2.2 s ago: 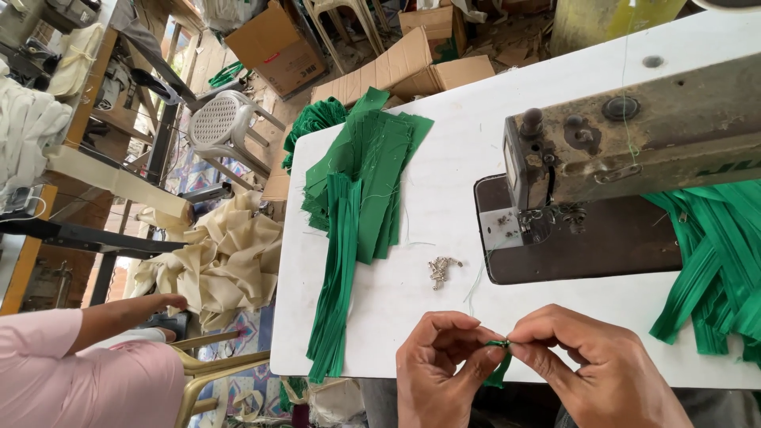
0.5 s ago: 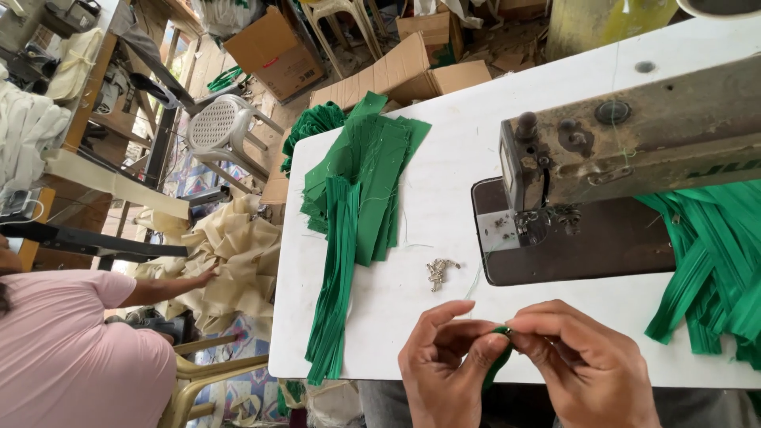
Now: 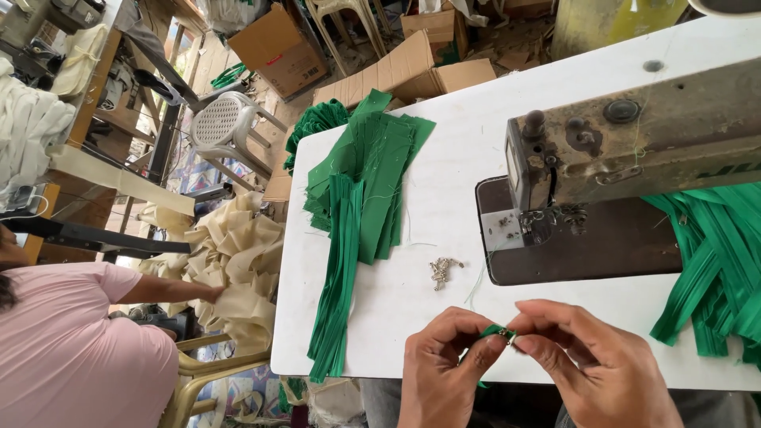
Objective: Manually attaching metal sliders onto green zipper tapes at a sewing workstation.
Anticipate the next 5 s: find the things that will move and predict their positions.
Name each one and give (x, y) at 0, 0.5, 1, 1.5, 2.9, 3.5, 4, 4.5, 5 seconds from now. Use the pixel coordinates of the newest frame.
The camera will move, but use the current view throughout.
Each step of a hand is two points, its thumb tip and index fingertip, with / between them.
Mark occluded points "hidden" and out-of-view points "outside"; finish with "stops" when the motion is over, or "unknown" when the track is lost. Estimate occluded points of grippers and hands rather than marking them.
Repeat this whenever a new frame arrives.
green zipper tape: (492, 336) (489, 349) (491, 351) (508, 361) (527, 355) (521, 363) (521, 358) (521, 378) (514, 360)
left hand: (504, 335)/(498, 337) (512, 343)/(507, 338) (514, 347)/(504, 343) (512, 338)/(510, 338) (525, 352)/(495, 331) (531, 350)/(493, 324) (524, 352)/(490, 323) (530, 362)/(489, 326) (531, 363)/(491, 327)
right hand: (527, 345)/(521, 308) (527, 340)/(522, 320) (527, 351)/(526, 334) (529, 343)/(524, 327) (544, 333)/(533, 351) (533, 335)/(535, 357) (536, 351)/(518, 336) (538, 349)/(536, 365) (534, 342)/(532, 352)

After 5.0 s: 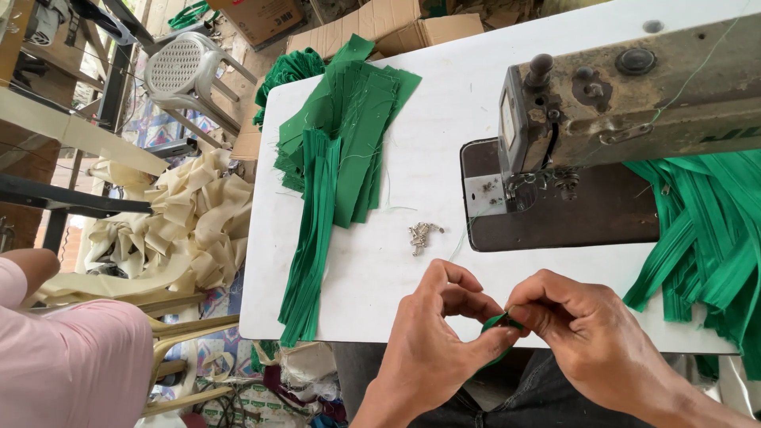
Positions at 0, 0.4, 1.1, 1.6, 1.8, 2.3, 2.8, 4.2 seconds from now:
green zipper tape: (497, 329) (499, 336) (505, 331) (500, 320) (481, 319) (473, 324) (475, 329) (486, 325)
left hand: (517, 333)/(477, 296) (505, 327)/(474, 300) (494, 333)/(473, 300) (469, 318)/(479, 304) (500, 325)/(494, 316) (487, 329)/(489, 335) (490, 336)/(492, 329) (499, 334)/(479, 301)
right hand: (516, 310)/(514, 321) (515, 314)/(511, 326) (514, 300)/(513, 318) (509, 302)/(506, 306) (510, 302)/(509, 308) (505, 310)/(503, 314) (514, 311)/(511, 309) (515, 320)/(512, 322)

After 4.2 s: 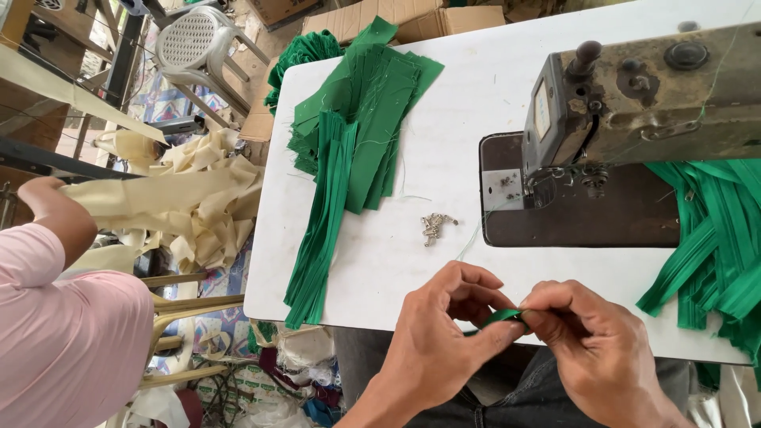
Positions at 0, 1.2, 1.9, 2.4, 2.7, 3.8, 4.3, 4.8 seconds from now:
green zipper tape: (503, 317) (509, 335) (511, 335) (511, 334) (506, 339) hidden hidden (563, 318)
left hand: (520, 326)/(500, 292) (509, 326)/(479, 296) (517, 323)/(482, 296) (519, 323)/(486, 279) (521, 324)/(491, 273) unknown
right hand: (531, 315)/(528, 316) (559, 306)/(524, 302) (537, 321)/(532, 334) (536, 326)/(533, 331) (535, 318)/(531, 326) unknown

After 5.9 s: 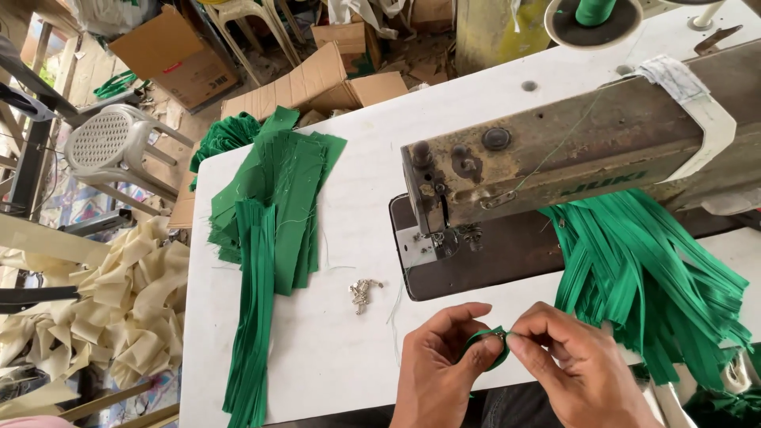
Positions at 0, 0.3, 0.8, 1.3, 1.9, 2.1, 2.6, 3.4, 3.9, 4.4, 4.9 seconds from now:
green zipper tape: (490, 346) (493, 349) (475, 350) (483, 358) (474, 356) (470, 357) (467, 359) (474, 365) (473, 393) (478, 388) (472, 385)
metal zipper slider: (504, 334) (506, 339) hidden hidden hidden hidden hidden (472, 361) hidden hidden hidden
left hand: (498, 339)/(491, 311) (501, 342)/(500, 325) (474, 343)/(479, 342) (478, 355)/(480, 351) (476, 356)/(474, 354) (479, 359)/(473, 364) (469, 358)/(462, 369) (472, 361)/(465, 382) (477, 373)/(447, 396) (483, 370)/(454, 394) (478, 370)/(456, 393)
right hand: (513, 339)/(517, 354) (517, 343)/(516, 350) (496, 343)/(488, 331) (500, 339)/(497, 342) (494, 340)/(493, 341) (493, 346)/(494, 347) (500, 340)/(483, 329) (494, 351)/(480, 343) (482, 350)/(493, 373) (487, 347)/(492, 365) (484, 340)/(490, 356)

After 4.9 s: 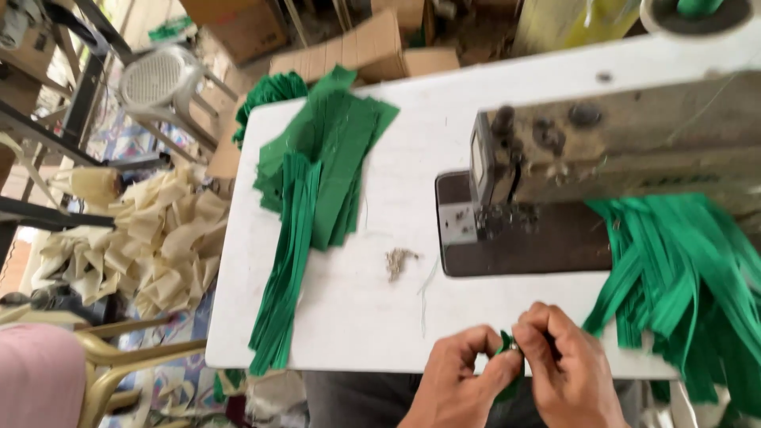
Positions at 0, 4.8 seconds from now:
right hand: (525, 322)/(527, 339) outside

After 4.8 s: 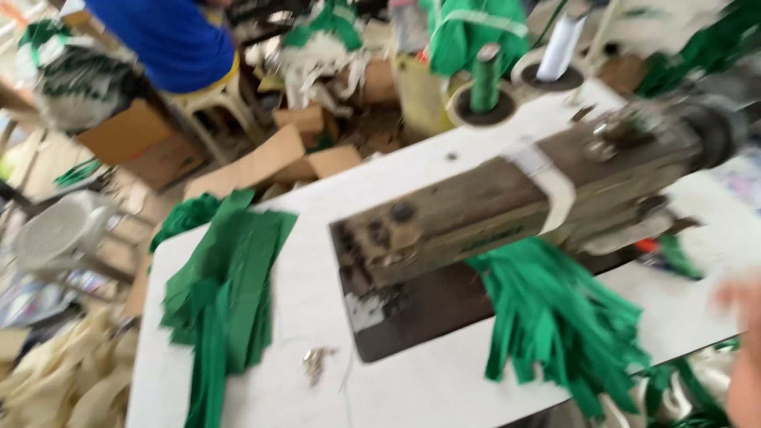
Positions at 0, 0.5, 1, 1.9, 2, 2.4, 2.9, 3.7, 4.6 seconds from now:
right hand: (681, 251)/(685, 246) (604, 164)/(611, 175) (557, 317)/(554, 324) outside outside outside outside outside outside

